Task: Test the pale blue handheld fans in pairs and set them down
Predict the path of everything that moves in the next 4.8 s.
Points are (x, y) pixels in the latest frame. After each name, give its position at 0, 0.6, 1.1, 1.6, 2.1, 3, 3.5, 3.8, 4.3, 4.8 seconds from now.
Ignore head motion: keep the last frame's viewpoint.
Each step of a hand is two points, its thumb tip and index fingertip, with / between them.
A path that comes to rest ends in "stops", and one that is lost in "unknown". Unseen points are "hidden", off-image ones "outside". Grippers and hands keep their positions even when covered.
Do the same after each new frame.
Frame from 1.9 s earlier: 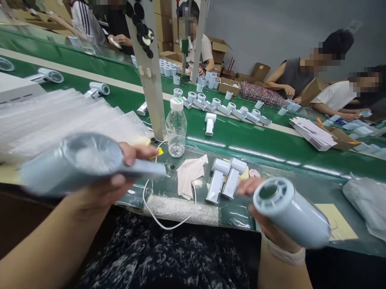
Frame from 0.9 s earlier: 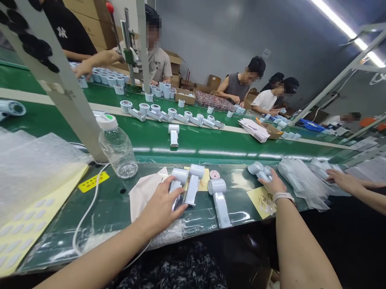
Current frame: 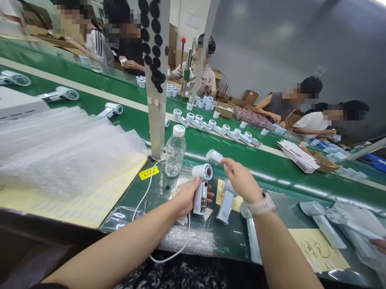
pale blue handheld fan: (201, 186) (190, 186) (153, 189) (155, 190) (135, 191) (100, 181) (155, 190) (173, 198) (184, 199) (179, 203)
pale blue handheld fan: (217, 158) (205, 173) (176, 175) (178, 175) (168, 177) (138, 164) (208, 196) (214, 205) (212, 206) (209, 208)
white charging cable: (162, 260) (158, 263) (166, 272) (154, 285) (154, 275) (148, 276) (155, 265) stops
left hand: (201, 174)/(207, 184) (189, 192)/(202, 183) (123, 192)/(167, 188) (128, 195)/(170, 194) (105, 189)/(154, 196) (49, 183)/(125, 178) (157, 198)/(169, 189) (183, 221)/(188, 195) (191, 218)/(193, 200) (187, 225)/(192, 204)
right hand: (226, 168)/(219, 164) (187, 214)/(188, 209) (186, 218)/(183, 217) (179, 228)/(171, 245) (176, 228)/(170, 246) (166, 223)/(164, 233) (190, 223)/(197, 201) (212, 217)/(206, 210) (212, 221)/(206, 211) (208, 224)/(202, 212)

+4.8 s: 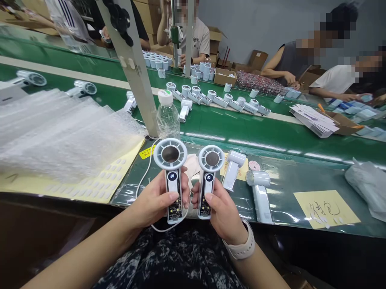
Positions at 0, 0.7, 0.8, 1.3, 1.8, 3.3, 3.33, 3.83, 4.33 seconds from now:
pale blue handheld fan: (172, 175) (170, 177) (169, 176) (171, 176) (178, 184) (180, 190) (180, 190) (189, 191) (189, 186)
pale blue handheld fan: (208, 178) (205, 184) (205, 184) (205, 184) (205, 191) (216, 198) (217, 199) (218, 191) (220, 192)
left hand: (179, 195)/(186, 175) (178, 186)/(183, 175) (176, 185)/(183, 173) (181, 184)/(179, 180) (171, 185)/(176, 169) (177, 194)/(186, 176) (178, 195)/(186, 176) (182, 201)/(183, 175) (184, 204)/(186, 179)
right hand: (205, 193)/(199, 182) (205, 190)/(196, 187) (204, 189)/(195, 184) (204, 188)/(196, 185) (214, 179)/(198, 178) (228, 188)/(215, 189) (229, 188)/(217, 188) (225, 181)/(216, 175) (217, 201)/(218, 181)

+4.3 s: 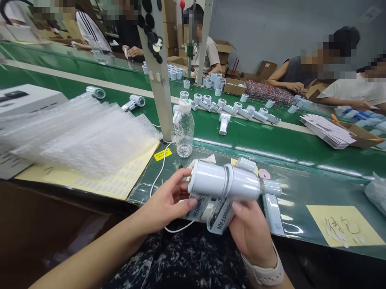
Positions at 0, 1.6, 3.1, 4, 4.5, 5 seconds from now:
pale blue handheld fan: (204, 186) (108, 168) (328, 182) (335, 196) stops
pale blue handheld fan: (234, 194) (335, 252) (369, 217) (362, 212) stops
clear plastic bottle with white cap: (184, 130) (184, 130) (145, 124) (175, 139) (177, 126) (197, 162)
pale pink wiping cloth: (203, 170) (203, 170) (203, 170) (198, 176) (227, 172) (206, 174)
left hand: (200, 202)/(200, 180) (129, 176)/(134, 165) (169, 144)/(177, 151) (170, 147)/(173, 128) (185, 138)/(170, 118) (193, 191)/(196, 186)
right hand: (232, 203)/(232, 183) (290, 215)/(287, 211) (318, 177)/(336, 173) (204, 165)/(199, 162) (233, 165)/(227, 166) (207, 180)/(203, 181)

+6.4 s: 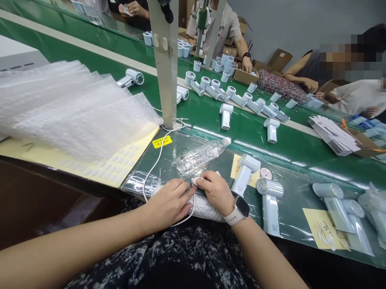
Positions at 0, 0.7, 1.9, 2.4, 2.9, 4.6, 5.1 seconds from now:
pale blue handheld fan: (271, 129) (271, 129) (271, 129) (271, 129) (271, 129) (288, 132) (280, 130)
clear plastic bottle with white cap: (201, 157) (201, 157) (201, 157) (201, 157) (201, 157) (162, 114) (165, 118)
pale pink wiping cloth: (197, 181) (197, 182) (199, 183) (198, 184) (199, 185) (216, 171) (216, 171)
left hand: (190, 204)/(196, 192) (190, 205)/(196, 192) (190, 206)/(197, 193) (191, 206)/(196, 193) (191, 207)/(197, 193) (174, 126)/(158, 115) (170, 130)/(155, 115)
right hand: (201, 183)/(194, 185) (201, 183)/(194, 186) (203, 184)/(195, 187) (199, 184)/(192, 188) (200, 185)/(194, 189) (264, 137)/(267, 138) unknown

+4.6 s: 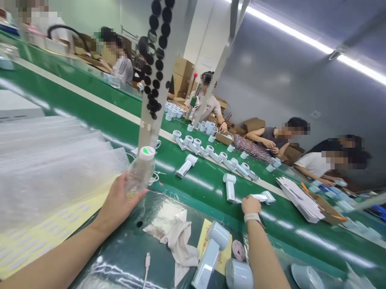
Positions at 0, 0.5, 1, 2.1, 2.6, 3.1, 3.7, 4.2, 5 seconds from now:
pale blue handheld fan: (264, 197) (254, 196) (243, 194) hidden hidden hidden hidden hidden hidden
pale blue handheld fan: (230, 186) (230, 186) (230, 189) (100, 259) (102, 263) (91, 248) (101, 272) outside outside
white charging cable: (146, 271) (146, 271) (146, 271) outside outside outside outside (101, 273) (101, 273)
left hand: (146, 188)/(134, 173) (142, 190)/(131, 173) (136, 195)/(121, 175) (0, 282)/(94, 256) outside/(90, 274) outside/(74, 267) outside/(88, 280) (94, 286)/(129, 257) outside/(149, 271)

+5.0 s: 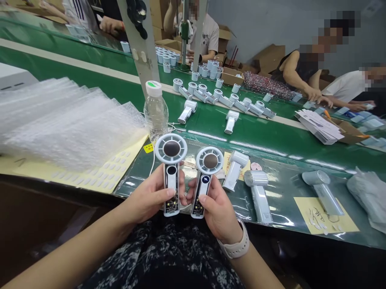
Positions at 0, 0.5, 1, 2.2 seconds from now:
pale blue handheld fan: (171, 170) (168, 173) (171, 176) (180, 175)
left hand: (178, 189)/(184, 170) (176, 184)/(181, 169) (179, 185)/(180, 179) (177, 181)/(180, 170)
right hand: (198, 195)/(198, 177) (199, 189)/(197, 179) (199, 190)/(196, 177) (215, 180)/(202, 175)

